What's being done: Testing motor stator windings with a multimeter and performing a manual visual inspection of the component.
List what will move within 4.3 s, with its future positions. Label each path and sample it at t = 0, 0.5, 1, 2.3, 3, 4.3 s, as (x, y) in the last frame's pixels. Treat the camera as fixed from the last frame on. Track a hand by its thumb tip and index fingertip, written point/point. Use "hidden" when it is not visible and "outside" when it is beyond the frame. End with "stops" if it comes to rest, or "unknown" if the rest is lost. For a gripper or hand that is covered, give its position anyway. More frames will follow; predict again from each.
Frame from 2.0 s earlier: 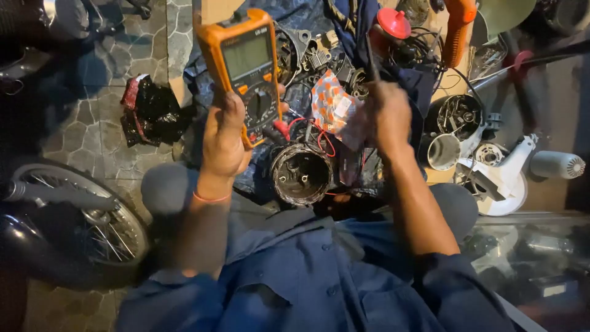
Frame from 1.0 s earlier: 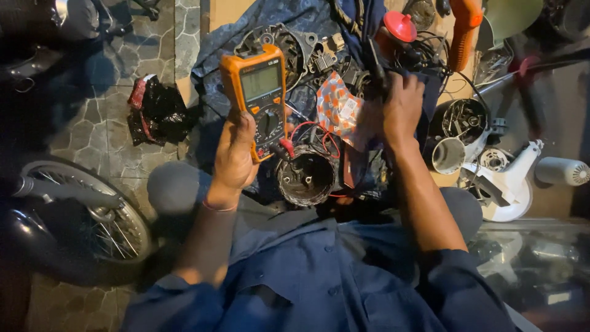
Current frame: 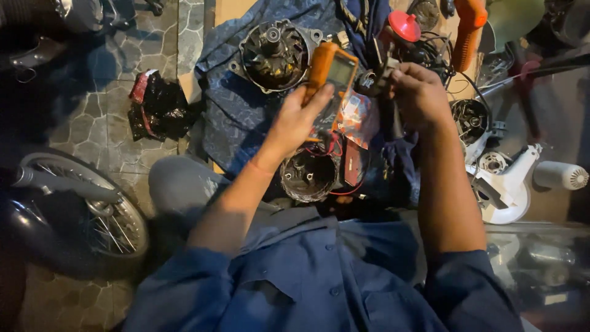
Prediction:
orange digital multimeter: (330, 88) (359, 83) (351, 76) stops
curved metal rectifier plate: (385, 77) (390, 108) (365, 122) (319, 166) (334, 146) (336, 147)
round stator housing with windings: (307, 174) (307, 174) (307, 174) (306, 171) (297, 161) (292, 160)
left hand: (327, 92)/(331, 98) (368, 81)/(352, 91) (348, 103)/(350, 92) (300, 176)/(272, 157) (276, 163)/(271, 174) (286, 154)/(254, 148)
right hand: (398, 74)/(394, 75) (398, 109)/(390, 104) (374, 125)/(373, 121) (342, 169)/(340, 157) (345, 159)/(347, 149) (335, 169)/(341, 154)

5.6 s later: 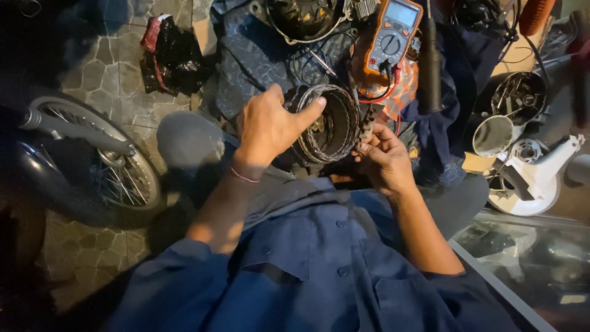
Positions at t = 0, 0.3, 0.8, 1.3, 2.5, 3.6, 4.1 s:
curved metal rectifier plate: (368, 124) (368, 121) (362, 115) (362, 116) (348, 110) (360, 104) (368, 104)
round stator housing with windings: (324, 124) (322, 123) (310, 121) (305, 118) (312, 123) stops
left hand: (318, 102)/(280, 114) (317, 101)/(278, 109) (291, 98)/(269, 118) (283, 93)/(269, 117) (297, 97)/(274, 117) (298, 98)/(275, 118) (302, 101)/(276, 116)
right hand: (363, 144)/(367, 129) (363, 142)/(369, 126) (361, 140)/(364, 122) (365, 139)/(363, 122) (357, 133)/(358, 114) (358, 129)/(361, 106) (363, 130)/(369, 104)

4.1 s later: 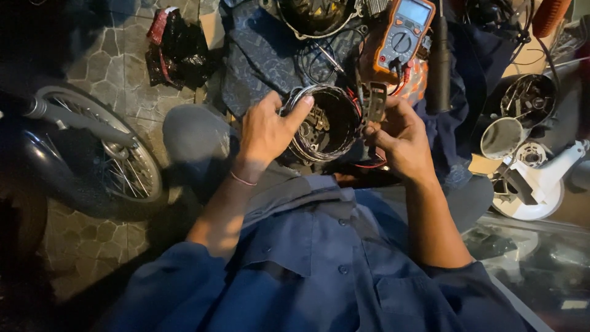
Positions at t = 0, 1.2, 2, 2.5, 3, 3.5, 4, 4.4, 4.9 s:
curved metal rectifier plate: (375, 104) (337, 106) hidden hidden hidden hidden (316, 114) (324, 115) (349, 108)
right hand: (369, 130)/(376, 104) (340, 111)/(348, 107) (317, 96)/(321, 90) (351, 118)/(352, 113) (344, 119)/(346, 114) (324, 107)/(324, 100) (326, 125)/(324, 115) (330, 125)/(330, 118) (347, 111)/(360, 101)

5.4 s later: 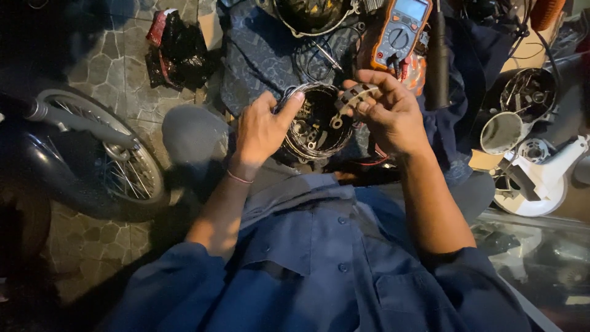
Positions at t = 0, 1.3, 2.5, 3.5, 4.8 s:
curved metal rectifier plate: (353, 98) (325, 100) hidden hidden hidden
round stator housing with windings: (315, 122) (314, 123) (312, 137) (326, 129) (325, 138)
left hand: (303, 96)/(279, 111) (301, 95)/(280, 111) (295, 121)/(279, 127) (310, 93)/(315, 84) (308, 103)/(312, 84)
right hand: (361, 101)/(363, 71) (334, 105)/(340, 91) (335, 136)/(339, 117) (354, 121)/(355, 102) (355, 141)/(360, 123)

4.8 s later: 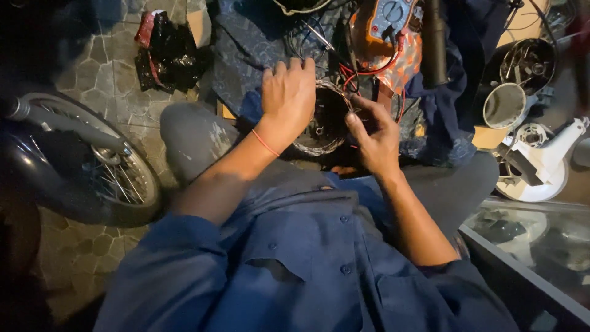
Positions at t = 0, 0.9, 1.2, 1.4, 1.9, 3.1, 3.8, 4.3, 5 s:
round stator housing with windings: (319, 118) (321, 115) (320, 102) (319, 96) (321, 94) (322, 93) (319, 100) (321, 98) (327, 96)
left hand: (300, 84)/(303, 63) (301, 103)/(286, 87) (298, 81)/(293, 79) (287, 74)/(291, 75) (288, 103)/(290, 73) (292, 65)/(295, 76) (292, 99)/(291, 74) (290, 85)/(298, 85) (300, 68)/(294, 83)
right hand: (350, 119)/(354, 100) (343, 127)/(353, 104) (352, 109)/(356, 90) (358, 97)/(357, 77) (358, 100)/(359, 78) (353, 97)/(362, 70) (316, 77)/(325, 79) (336, 80)/(336, 76) (366, 111)/(366, 97)

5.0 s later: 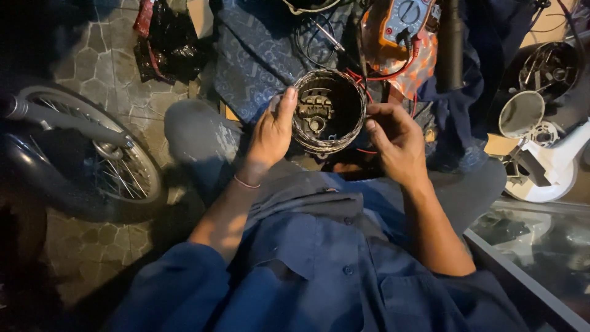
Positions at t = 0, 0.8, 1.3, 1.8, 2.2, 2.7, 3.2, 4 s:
curved metal rectifier plate: hidden hidden hidden hidden (325, 104) (321, 74) (315, 73) (315, 76)
left hand: (299, 87)/(294, 95) (308, 114)/(317, 107) (323, 87)/(316, 84) (310, 104)/(314, 90) (299, 105)/(299, 107) (294, 89)/(296, 77) (293, 73)/(289, 70) (294, 77)/(286, 68)
right hand: (367, 126)/(367, 112) (320, 166)/(365, 101) stops

